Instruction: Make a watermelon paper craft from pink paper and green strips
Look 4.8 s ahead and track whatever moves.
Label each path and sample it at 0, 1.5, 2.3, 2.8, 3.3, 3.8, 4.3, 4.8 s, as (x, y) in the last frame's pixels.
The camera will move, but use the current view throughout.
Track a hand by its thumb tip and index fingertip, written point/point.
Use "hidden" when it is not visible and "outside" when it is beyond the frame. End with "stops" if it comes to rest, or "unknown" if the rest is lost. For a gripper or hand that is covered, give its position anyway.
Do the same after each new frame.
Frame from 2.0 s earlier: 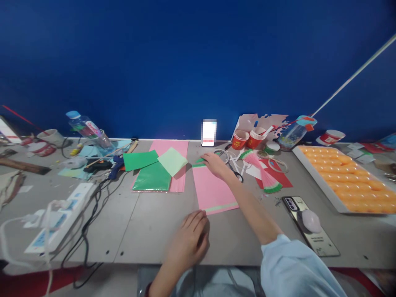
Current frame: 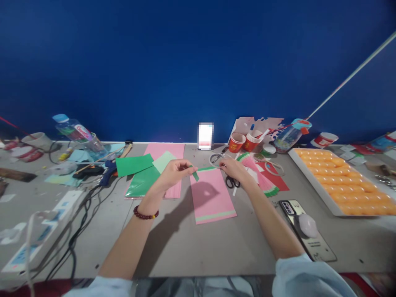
green paper strip: (195, 174) (199, 166) (204, 172) (198, 167) (197, 157) (206, 164) stops
white double-sided tape roll: (217, 159) (208, 153) (214, 166) (216, 167) (234, 164) (228, 168) stops
left hand: (198, 168)/(195, 173) (203, 163)/(203, 166) (205, 164)/(205, 169) (196, 158)/(196, 158) (199, 157)/(197, 155) (206, 163)/(206, 161) stops
right hand: (223, 166)/(220, 167) (215, 168)/(210, 166) (212, 166)/(207, 155) (214, 159)/(213, 161) (225, 159)/(223, 161) (217, 164)/(218, 166) stops

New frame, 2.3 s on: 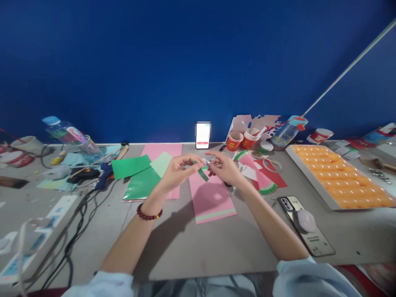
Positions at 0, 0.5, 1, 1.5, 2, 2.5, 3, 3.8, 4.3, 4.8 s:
green paper strip: (202, 172) (196, 167) (194, 157) (204, 163) stops
white double-sided tape roll: (212, 166) (214, 166) (232, 162) (226, 167) stops
left hand: (202, 164)/(202, 169) (193, 158)/(194, 158) (197, 157)/(195, 155) (203, 163)/(203, 160) (204, 164)/(205, 159) (204, 164)/(204, 161) (199, 165)/(203, 158) (205, 164)/(205, 161) stops
right hand: (210, 166)/(205, 155) (212, 158)/(211, 160) (222, 158)/(221, 160) (215, 163)/(216, 166) stops

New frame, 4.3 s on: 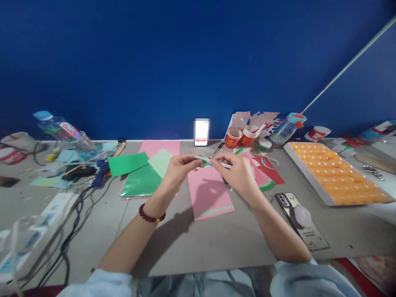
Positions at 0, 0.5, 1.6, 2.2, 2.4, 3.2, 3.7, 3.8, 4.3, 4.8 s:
left hand: (203, 162)/(204, 159) (202, 161)/(204, 157) (204, 160)/(205, 160) (202, 159)/(203, 160) (203, 160)/(203, 160) (201, 155)/(203, 161) stops

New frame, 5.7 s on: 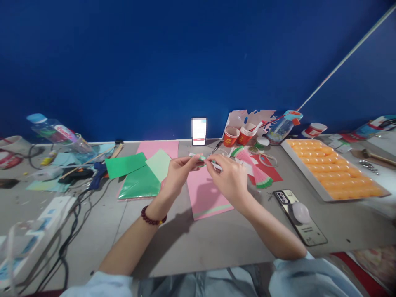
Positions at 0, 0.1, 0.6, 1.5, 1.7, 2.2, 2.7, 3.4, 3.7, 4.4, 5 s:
green paper strip: (201, 158) (201, 158) (201, 157) (200, 160) (201, 161) (202, 155) (204, 154) (207, 149) (207, 149) (206, 153) (203, 153)
left hand: (201, 155)/(202, 159) (199, 154)/(202, 157) (197, 154)/(200, 156) (196, 152)/(197, 153) (196, 152)/(198, 154) (196, 153)/(198, 155) (193, 151)/(197, 153) (193, 150)/(197, 152) (193, 150)/(198, 152) (194, 150)/(200, 152) (200, 155)/(201, 158)

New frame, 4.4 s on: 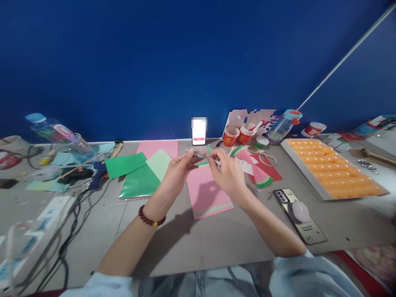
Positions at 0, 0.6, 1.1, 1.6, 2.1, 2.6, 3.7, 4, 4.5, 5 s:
green paper strip: (206, 153) (203, 153) (198, 154) (196, 154) (194, 153) (194, 154) (197, 152) (198, 153) (195, 152) (191, 153)
white double-sided tape roll: (217, 163) (216, 164) (215, 163) (214, 163) (207, 168) (205, 172) (207, 166) stops
left hand: (194, 150)/(200, 151) (200, 154)/(201, 157) (197, 153)/(199, 155) (195, 151)/(196, 153) (193, 150)/(194, 152) (192, 149)/(192, 151) (198, 155)/(196, 156) (198, 155)/(195, 155) (199, 155)/(195, 157) (192, 151)/(189, 155)
right hand: (211, 158)/(210, 160) (210, 159)/(208, 160) (208, 159)/(208, 158) (209, 159)/(207, 159) (208, 159)/(208, 159) (205, 161)/(202, 155) (208, 163)/(205, 158) (208, 164)/(205, 160) stops

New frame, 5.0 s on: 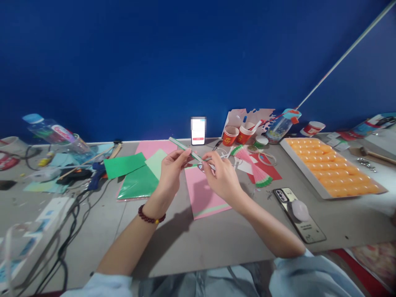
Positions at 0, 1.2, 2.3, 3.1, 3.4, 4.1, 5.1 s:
white double-sided tape roll: (207, 167) (210, 166) (210, 164) (211, 163) stops
left hand: (191, 150)/(189, 155) (190, 149)/(188, 153) (196, 153)/(195, 154) (194, 152)/(193, 156) (189, 147)/(196, 149) (200, 155)/(201, 159) (199, 154)/(201, 158)
right hand: (207, 163)/(203, 162) (203, 163)/(198, 156) (205, 161)/(203, 152) (205, 162)/(199, 159) (207, 160)/(204, 157) (206, 160)/(205, 155) (208, 162)/(206, 151)

